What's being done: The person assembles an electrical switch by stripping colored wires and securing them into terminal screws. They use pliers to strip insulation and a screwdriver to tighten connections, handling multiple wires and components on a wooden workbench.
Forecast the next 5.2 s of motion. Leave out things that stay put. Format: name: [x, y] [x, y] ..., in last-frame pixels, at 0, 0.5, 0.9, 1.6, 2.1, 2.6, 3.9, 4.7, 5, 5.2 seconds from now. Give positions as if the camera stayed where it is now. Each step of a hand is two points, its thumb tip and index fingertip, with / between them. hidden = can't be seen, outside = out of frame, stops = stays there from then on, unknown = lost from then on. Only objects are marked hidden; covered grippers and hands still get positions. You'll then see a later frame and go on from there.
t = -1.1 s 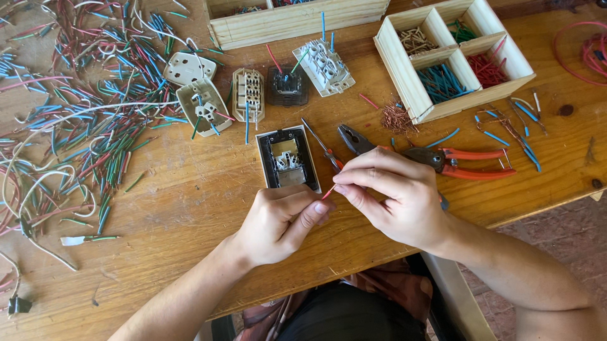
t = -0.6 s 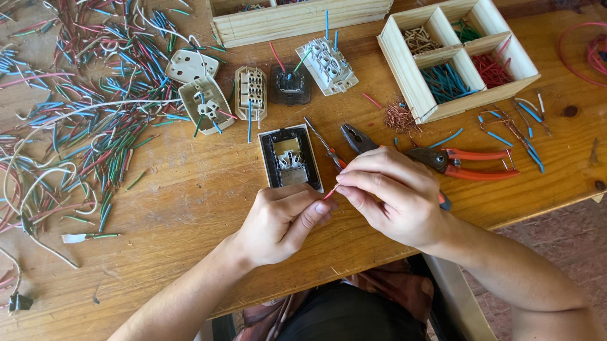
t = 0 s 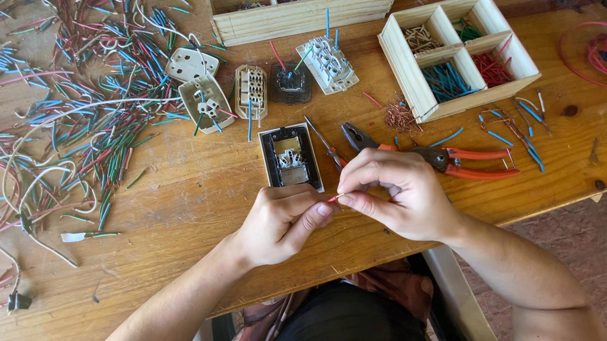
short red wire: [333, 199] [333, 199] [328, 196] [329, 200] [327, 195] [331, 191] [315, 207] [316, 203] stops
left hand: [327, 208]/[328, 216] [329, 211]/[332, 214] [329, 207]/[332, 191] [325, 201]/[336, 200] [326, 199]/[333, 193] [329, 198]/[333, 189] [296, 208]/[283, 213] [275, 208]/[262, 215] [272, 198]/[258, 206] [267, 195]/[256, 199]
right hand: [339, 200]/[344, 197] [346, 192]/[344, 187] [347, 188]/[348, 185] [351, 193]/[348, 198] [350, 187]/[349, 188] [347, 188]/[345, 187] [330, 201]/[321, 203] [327, 200]/[321, 200] [333, 188]/[323, 192] [327, 191]/[318, 194]

